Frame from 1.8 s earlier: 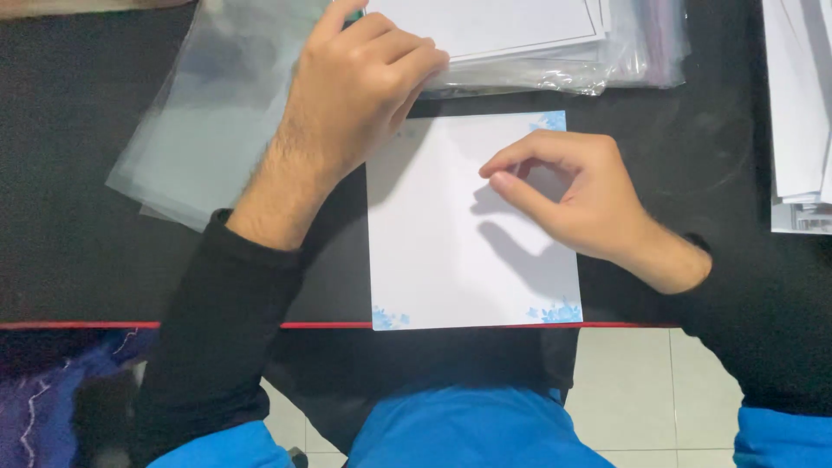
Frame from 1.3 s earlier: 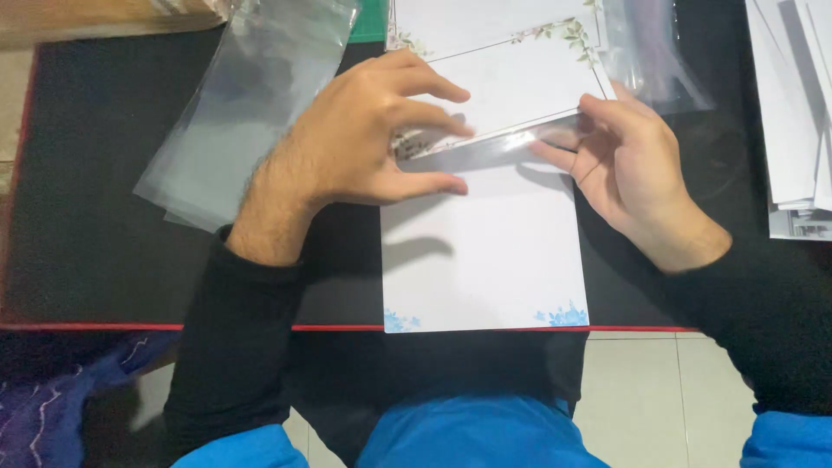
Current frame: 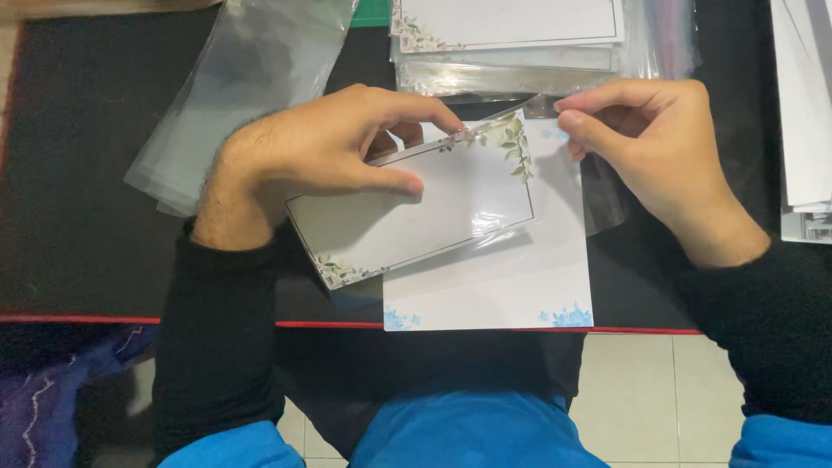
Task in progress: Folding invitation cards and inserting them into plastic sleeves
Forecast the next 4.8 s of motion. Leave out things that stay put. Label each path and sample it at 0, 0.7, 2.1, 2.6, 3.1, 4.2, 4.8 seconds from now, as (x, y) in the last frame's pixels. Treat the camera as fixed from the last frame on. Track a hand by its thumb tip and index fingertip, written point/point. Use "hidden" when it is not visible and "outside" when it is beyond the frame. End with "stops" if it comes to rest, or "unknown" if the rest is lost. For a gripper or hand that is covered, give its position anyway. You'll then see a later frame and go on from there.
floral folded invitation card: (413, 199) (410, 184) hidden hidden (533, 183) (502, 224) (531, 260)
clear plastic sleeve: (449, 195) (439, 188) (293, 137) (295, 109) (242, 112) stops
left hand: (420, 193)/(459, 130) (417, 179)/(449, 118) (298, 129)/(300, 98) (225, 73)/(211, 96) unknown
right hand: (560, 118)/(562, 112) (624, 112)/(554, 121) unknown

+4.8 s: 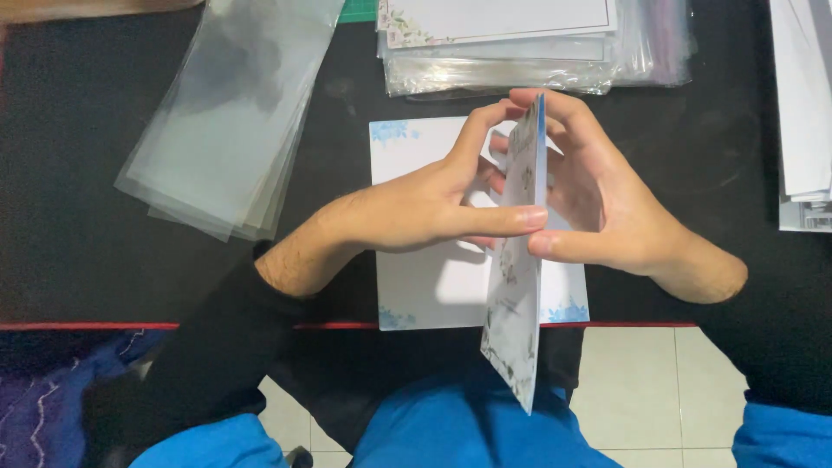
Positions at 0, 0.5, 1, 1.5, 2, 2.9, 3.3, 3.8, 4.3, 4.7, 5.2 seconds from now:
floral folded invitation card: (517, 254) (516, 222) (481, 222) stops
left hand: (535, 224)/(531, 102) (438, 185)/(487, 83) (421, 188)/(432, 128) (420, 181)/(433, 116) (461, 188)/(458, 117) (452, 353)/(492, 171) (453, 350)/(490, 164) (437, 143)/(424, 112) (454, 167)/(426, 119) (470, 229)/(472, 137) (469, 232)/(479, 140)
right hand: (532, 241)/(519, 100) (594, 153)/(541, 71) (540, 169)/(534, 107) (529, 325)/(468, 179) (530, 348)/(464, 175) (528, 344)/(482, 178) (526, 344)/(484, 192) (518, 341)/(476, 183) (519, 340)/(475, 183) (519, 341)/(477, 185) (516, 349)/(479, 238)

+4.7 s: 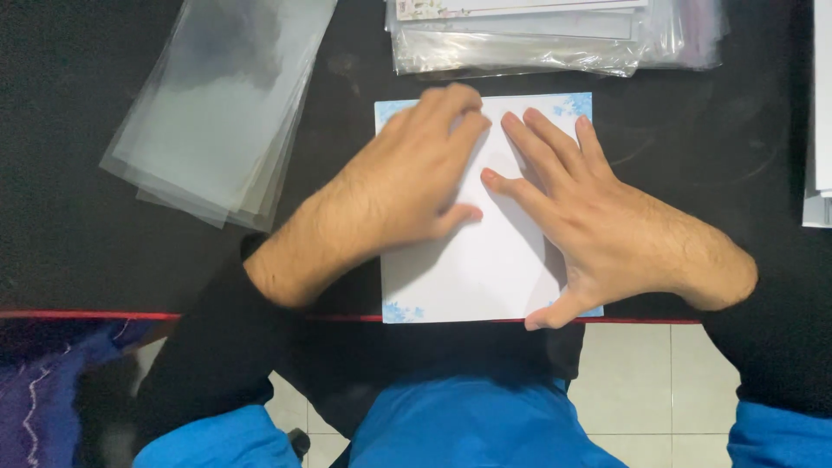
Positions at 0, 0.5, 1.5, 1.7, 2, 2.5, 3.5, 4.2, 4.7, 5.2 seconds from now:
left hand: (478, 221)/(483, 123) (475, 223)/(490, 125) (489, 264)/(496, 224) (486, 263)/(496, 230) (506, 310)/(493, 256) (492, 301)/(483, 317) (519, 321)/(498, 301) (513, 313)/(501, 292) (497, 321)/(466, 275) (400, 197)/(363, 125)
right hand: (526, 337)/(487, 175) (523, 346)/(488, 231) (540, 329)/(514, 239) (503, 307)/(483, 203) (494, 229)/(475, 154) (473, 237)/(477, 125) (491, 196)/(483, 138) (496, 184)/(486, 129) (610, 99)/(598, 64) (654, 86)/(612, 60)

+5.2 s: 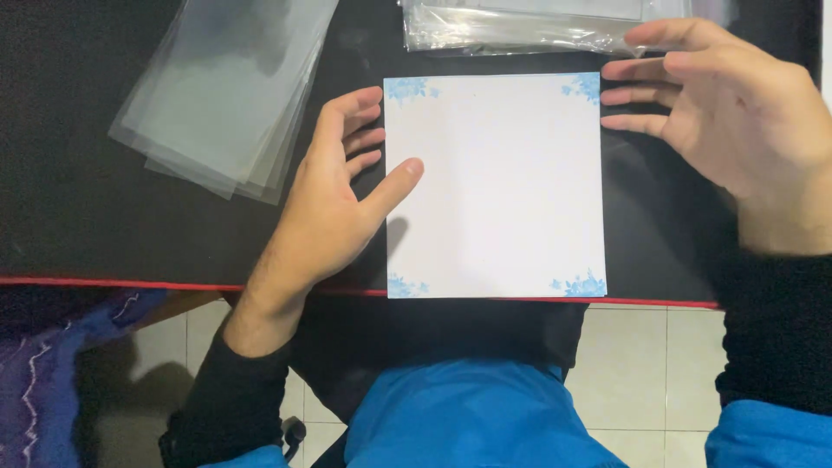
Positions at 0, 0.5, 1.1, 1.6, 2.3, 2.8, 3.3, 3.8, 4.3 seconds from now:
floral folded invitation card: (495, 186) (508, 232) stops
floral folded invitation card: hidden hidden outside outside (465, 85) (475, 143) (448, 173) (418, 167) (401, 168)
clear plastic sleeve: hidden hidden outside outside (479, 85) (486, 134) (473, 168) (452, 170) (434, 171)
left hand: (413, 167)/(376, 96) (505, 249)/(503, 188) (509, 270)/(506, 208) (502, 61)/outside (431, 25)/outside (460, 81)/(491, 41) (418, 127)/(472, 45) (447, 128)/(470, 99) (446, 139)/(463, 112)
right hand: (667, 64)/(626, 38) (633, 85)/(632, 51) (502, 201)/(481, 180) (541, 154)/(530, 152) (603, 134)/outside (544, 180)/(644, 45) (576, 151)/(611, 35) (581, 126)/(567, 81) (561, 150)/(570, 89)

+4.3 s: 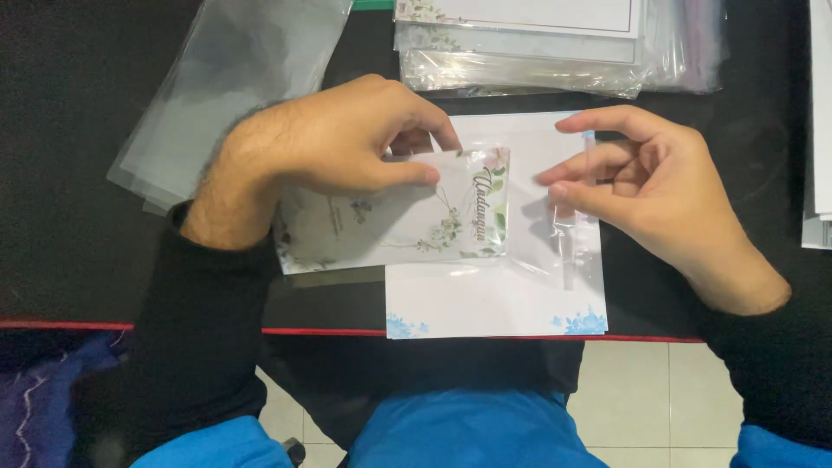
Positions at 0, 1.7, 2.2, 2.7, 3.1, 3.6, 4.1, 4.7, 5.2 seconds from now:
floral folded invitation card: (394, 211) hidden hidden (530, 222) (530, 214) (546, 203) (558, 251) stops
clear plastic sleeve: (426, 217) (296, 166) (271, 143) (236, 110) stops
left hand: (438, 183)/(455, 154) (284, 85)/(301, 80) unknown

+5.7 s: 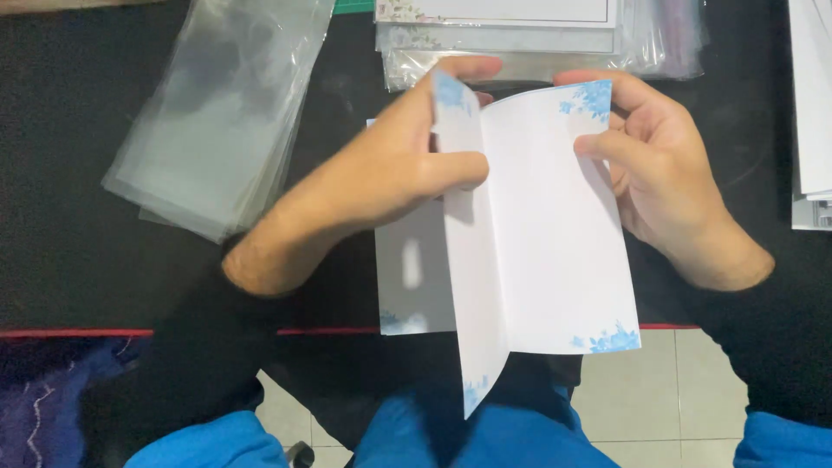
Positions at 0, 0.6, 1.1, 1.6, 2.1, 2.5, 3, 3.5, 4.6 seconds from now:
floral folded invitation card: (514, 227) (501, 220) (488, 213) (481, 219) stops
left hand: (482, 170)/(498, 69) (432, 160)/(442, 118) (427, 153)/(434, 109) (427, 162)/(430, 117) (468, 170)/(470, 116) (533, 161)/(555, 92) (537, 151)/(573, 87) (424, 140)/(421, 112) (406, 162)/(391, 118)
right hand: (576, 143)/(559, 81) (526, 191)/(541, 145) (490, 348)/(451, 276) (493, 342)/(448, 275) (495, 343)/(448, 274) (492, 340)/(451, 273) (494, 346)/(452, 274) (496, 345)/(455, 272) (489, 346)/(454, 272)

